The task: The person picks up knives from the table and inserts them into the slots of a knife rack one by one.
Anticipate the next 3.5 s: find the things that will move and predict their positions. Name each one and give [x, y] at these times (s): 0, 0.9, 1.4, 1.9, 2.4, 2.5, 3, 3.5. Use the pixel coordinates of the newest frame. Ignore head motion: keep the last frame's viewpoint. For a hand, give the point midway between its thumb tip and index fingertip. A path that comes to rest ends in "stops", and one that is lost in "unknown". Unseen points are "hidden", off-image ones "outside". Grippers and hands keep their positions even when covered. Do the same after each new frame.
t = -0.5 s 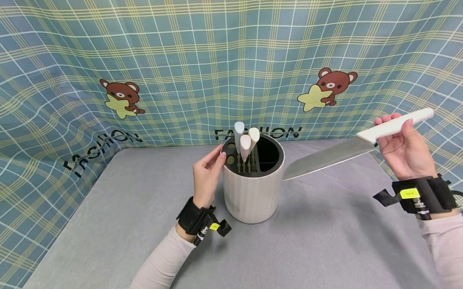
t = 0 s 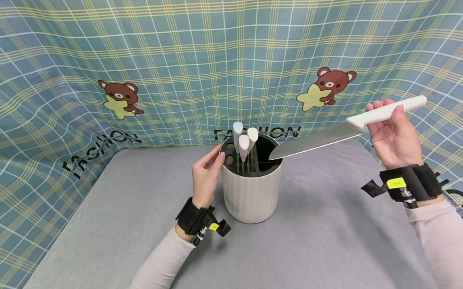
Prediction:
large knife with white handle: [349, 127] [327, 111] [321, 99] [314, 97] [289, 110] [284, 116] [271, 128] [268, 122]
right hand: [396, 103] [366, 81] [354, 63] [341, 59] [306, 79] [298, 84] [276, 109] [263, 126]

